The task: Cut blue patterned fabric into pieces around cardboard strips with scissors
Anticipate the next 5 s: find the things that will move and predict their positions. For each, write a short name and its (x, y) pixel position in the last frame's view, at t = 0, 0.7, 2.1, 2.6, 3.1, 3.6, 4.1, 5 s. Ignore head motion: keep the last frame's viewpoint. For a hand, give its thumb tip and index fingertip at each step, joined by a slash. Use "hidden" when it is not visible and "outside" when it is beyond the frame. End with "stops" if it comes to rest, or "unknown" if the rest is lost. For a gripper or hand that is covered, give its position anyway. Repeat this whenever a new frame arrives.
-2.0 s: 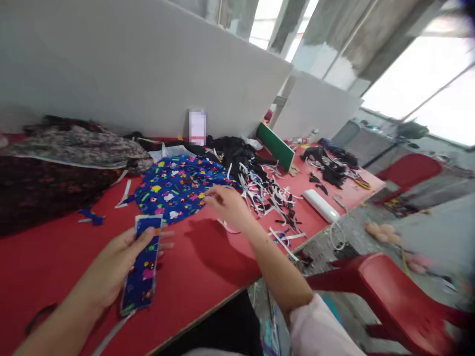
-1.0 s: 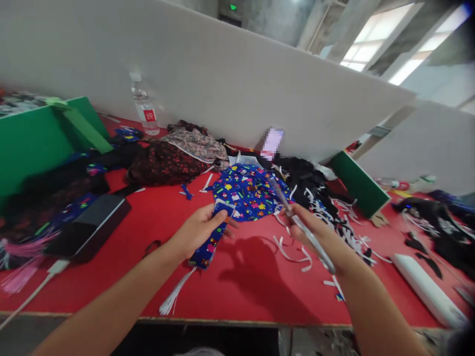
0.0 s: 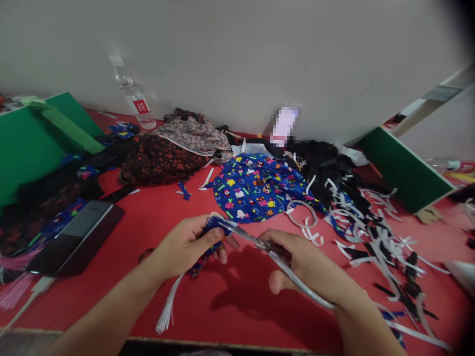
large silver scissors: (272, 254) (269, 257) (267, 259) (265, 258) (264, 256) stops
left hand: (226, 230)/(233, 239) (226, 234)/(232, 243) (224, 237)/(231, 246) (224, 237)/(230, 247) (224, 238)/(230, 247) (229, 242)/(234, 250) (228, 244)/(233, 254) (230, 247)/(236, 259)
right hand: (261, 288)/(263, 255) (256, 293)/(265, 263) (253, 297)/(261, 264) (250, 291)/(263, 264) (250, 290)/(263, 263) (249, 301)/(260, 264) (248, 303)/(260, 264) (247, 305)/(262, 268)

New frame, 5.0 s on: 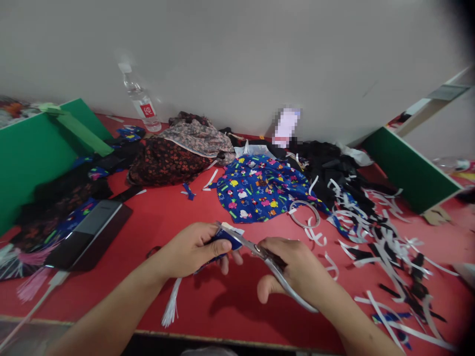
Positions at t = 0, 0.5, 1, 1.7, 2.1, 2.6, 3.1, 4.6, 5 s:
blue patterned fabric strip on cardboard: (217, 246) (216, 248) (216, 254) (229, 212) (204, 195) (197, 190) (197, 191) (193, 187) (193, 187)
large silver scissors: (263, 256) (261, 255) (276, 237) (296, 222) (271, 238) (264, 240) stops
left hand: (233, 244)/(240, 256) (234, 248)/(239, 259) (238, 250)/(231, 253) (250, 254)/(247, 255) (240, 219)/(239, 214) (232, 219)/(232, 218) (231, 220)/(231, 219) (229, 214)/(227, 213) (229, 215)/(227, 214)
right hand: (250, 300)/(265, 266) (249, 298)/(261, 264) (266, 250)/(257, 240) (265, 230)/(269, 217) (255, 244)/(259, 229) (252, 262)/(256, 234) (250, 265)/(257, 242) (249, 265)/(265, 253) (248, 262)/(265, 252)

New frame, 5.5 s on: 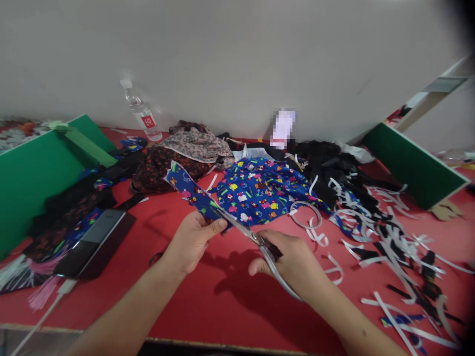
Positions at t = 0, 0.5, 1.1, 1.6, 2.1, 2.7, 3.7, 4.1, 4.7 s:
blue patterned fabric strip on cardboard: (196, 196) (201, 199) (203, 199) (208, 203) (209, 203) (211, 204) (212, 205) (212, 206) (215, 208)
left hand: (228, 221)/(227, 219) (231, 225)/(230, 225) (223, 213)/(224, 203) (228, 218)/(227, 205) (228, 218)/(226, 208) (230, 220)/(229, 209) (230, 221)/(227, 212) (226, 216)/(225, 206) (230, 219)/(228, 210)
right hand: (246, 265)/(265, 256) (245, 264)/(262, 254) (244, 260)/(252, 242) (244, 259)/(253, 242) (243, 260)/(259, 253) (245, 259)/(252, 238) (243, 262)/(257, 251) (243, 258)/(257, 249) (243, 260)/(254, 247)

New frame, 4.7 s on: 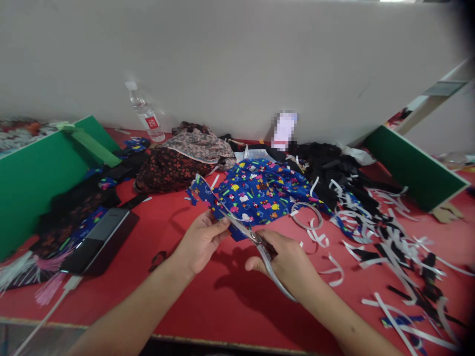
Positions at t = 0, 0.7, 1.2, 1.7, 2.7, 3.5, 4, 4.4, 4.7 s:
blue patterned fabric strip on cardboard: (217, 208) (216, 206) (218, 208) (218, 207) (220, 209) (218, 209) (223, 214) (226, 217) (227, 217)
left hand: (233, 219)/(231, 210) (230, 216)/(228, 206) (233, 218)/(233, 211) (233, 219)/(231, 210) (234, 221)/(234, 211) (225, 210)/(224, 203) (229, 214)/(228, 208) (231, 217)/(231, 210) (234, 219)/(232, 212)

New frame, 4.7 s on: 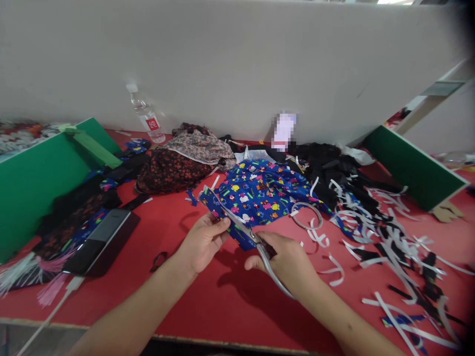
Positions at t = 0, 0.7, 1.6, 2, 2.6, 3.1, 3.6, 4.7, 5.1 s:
blue patterned fabric strip on cardboard: (227, 218) (228, 221) (229, 221) (230, 223) (230, 223) (233, 226) (235, 228) stops

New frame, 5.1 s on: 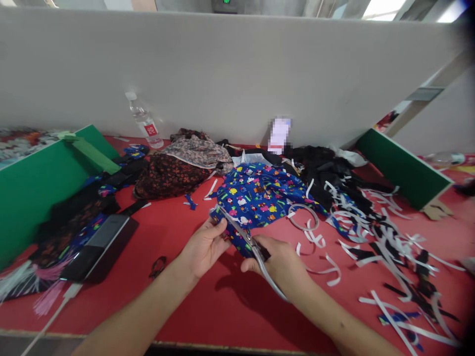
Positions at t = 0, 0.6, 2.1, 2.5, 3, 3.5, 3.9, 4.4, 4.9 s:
blue patterned fabric strip on cardboard: (235, 233) (238, 237) (239, 245) (240, 246) (240, 246) (242, 249) (243, 247) (241, 239) (245, 224)
large silver scissors: (252, 246) (253, 245) (251, 247) (251, 248) (252, 248) (252, 248) (260, 247) (260, 242) (282, 243)
left hand: (228, 219)/(227, 213) (232, 223)/(230, 220) (230, 221)/(232, 219) (231, 223)/(232, 222) (232, 223)/(233, 221) (235, 226)/(237, 224) (230, 219)/(231, 215) (221, 212)/(221, 208) (191, 225)/(176, 210)
right hand: (240, 259)/(254, 255) (240, 258)/(253, 255) (240, 259)/(254, 254) (238, 259)/(255, 255) (238, 262)/(256, 257) (238, 260)/(255, 253) (247, 253)/(253, 244) (252, 258)/(249, 240) (260, 249)/(262, 233)

